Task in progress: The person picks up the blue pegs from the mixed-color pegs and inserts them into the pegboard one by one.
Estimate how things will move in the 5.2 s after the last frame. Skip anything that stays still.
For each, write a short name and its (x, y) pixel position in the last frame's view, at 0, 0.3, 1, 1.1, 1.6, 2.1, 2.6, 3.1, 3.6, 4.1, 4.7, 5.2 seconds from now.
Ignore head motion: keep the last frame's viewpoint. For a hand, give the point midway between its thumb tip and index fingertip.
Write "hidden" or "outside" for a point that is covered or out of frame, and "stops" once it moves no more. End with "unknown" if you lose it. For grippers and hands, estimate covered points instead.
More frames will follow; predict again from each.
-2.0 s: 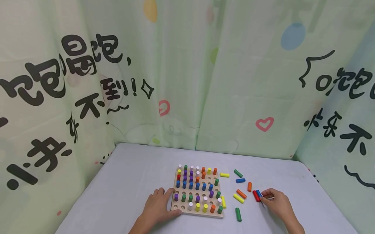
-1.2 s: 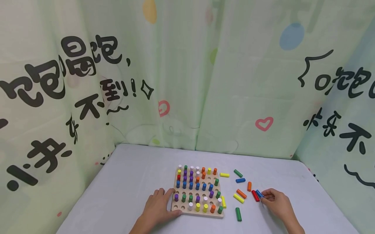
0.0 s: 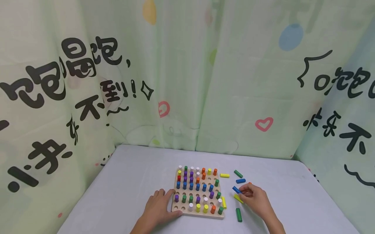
blue cylindrical peg: (236, 190) (232, 190) (225, 190) (224, 190) (218, 189) stops
right hand: (243, 191) (240, 191) (231, 186) (230, 185) (224, 184) (223, 184) (230, 185) (239, 186) (245, 185) (247, 182) (247, 179) (245, 179)

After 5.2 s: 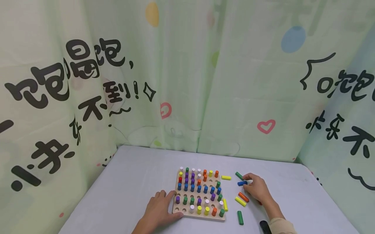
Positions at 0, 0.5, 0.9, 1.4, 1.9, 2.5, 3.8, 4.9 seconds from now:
blue cylindrical peg: (242, 183) (241, 184) (242, 185) (241, 186) (237, 187) (226, 185) (201, 186) (189, 190)
right hand: (247, 181) (247, 183) (247, 185) (245, 187) (241, 187) (231, 186) (207, 186) (195, 190)

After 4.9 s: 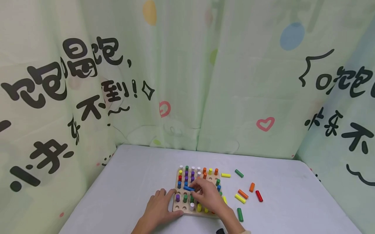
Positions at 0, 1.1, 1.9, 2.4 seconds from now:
blue cylindrical peg: (189, 189) (180, 192) stops
right hand: (195, 188) (185, 187) (192, 196) (207, 214)

